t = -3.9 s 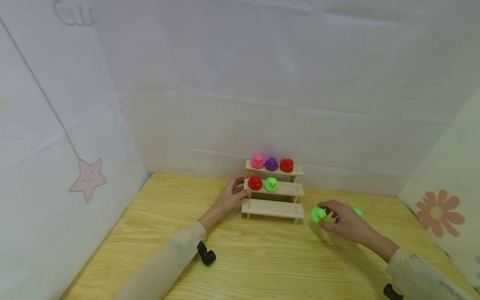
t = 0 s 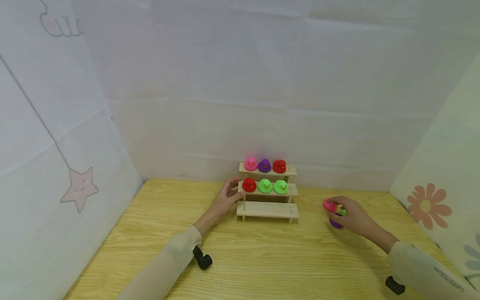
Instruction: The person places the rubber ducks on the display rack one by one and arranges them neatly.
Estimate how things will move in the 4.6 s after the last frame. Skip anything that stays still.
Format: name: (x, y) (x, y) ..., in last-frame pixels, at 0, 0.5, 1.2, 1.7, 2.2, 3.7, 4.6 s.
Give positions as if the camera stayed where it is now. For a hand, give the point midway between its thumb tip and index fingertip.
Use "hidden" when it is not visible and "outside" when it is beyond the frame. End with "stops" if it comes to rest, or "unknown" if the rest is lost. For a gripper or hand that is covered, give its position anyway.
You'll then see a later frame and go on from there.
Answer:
green rubber duck: (343, 212) (343, 212) (354, 210) (354, 210) (355, 210) (328, 202) (294, 207)
right hand: (322, 208) (341, 211) (345, 209) (345, 209) (345, 210) (318, 203) (284, 208)

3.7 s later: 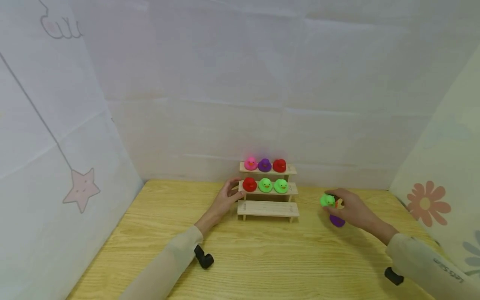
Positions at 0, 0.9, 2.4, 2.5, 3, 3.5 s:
green rubber duck: (328, 201) (294, 206) (251, 204) stops
right hand: (318, 201) (284, 207) (242, 205) stops

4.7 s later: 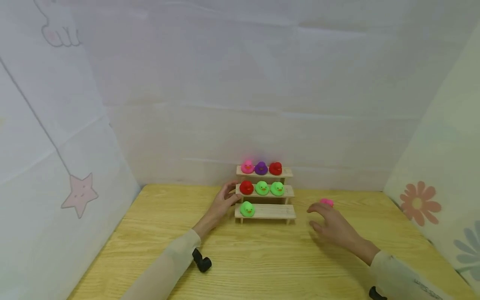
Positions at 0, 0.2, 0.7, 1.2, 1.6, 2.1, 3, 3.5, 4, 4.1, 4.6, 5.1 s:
purple rubber duck: hidden (333, 220) (333, 220) (334, 220) (334, 220) (334, 219) (312, 213) (289, 212) (272, 210) (270, 209) (265, 209) (263, 208)

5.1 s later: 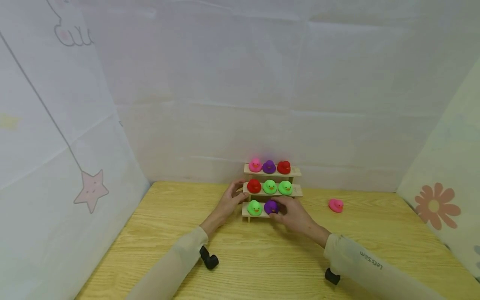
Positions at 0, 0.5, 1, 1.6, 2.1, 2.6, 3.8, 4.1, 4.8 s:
pink rubber duck: (336, 205) (336, 205) (336, 205) (336, 205) (336, 205) (337, 205) (337, 205) (334, 206) (313, 209)
right hand: (263, 208) (266, 209) (283, 214) (313, 208) (326, 203) (326, 203) (327, 206) (324, 206) (302, 209)

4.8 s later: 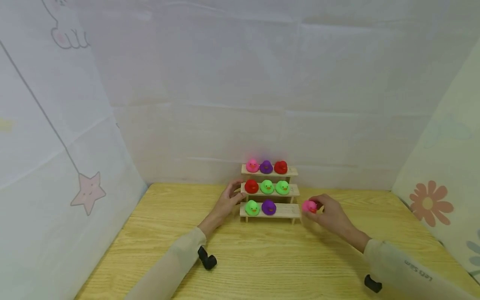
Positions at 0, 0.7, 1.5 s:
pink rubber duck: (310, 208) (291, 207) (285, 208)
right hand: (299, 208) (280, 208) (276, 209)

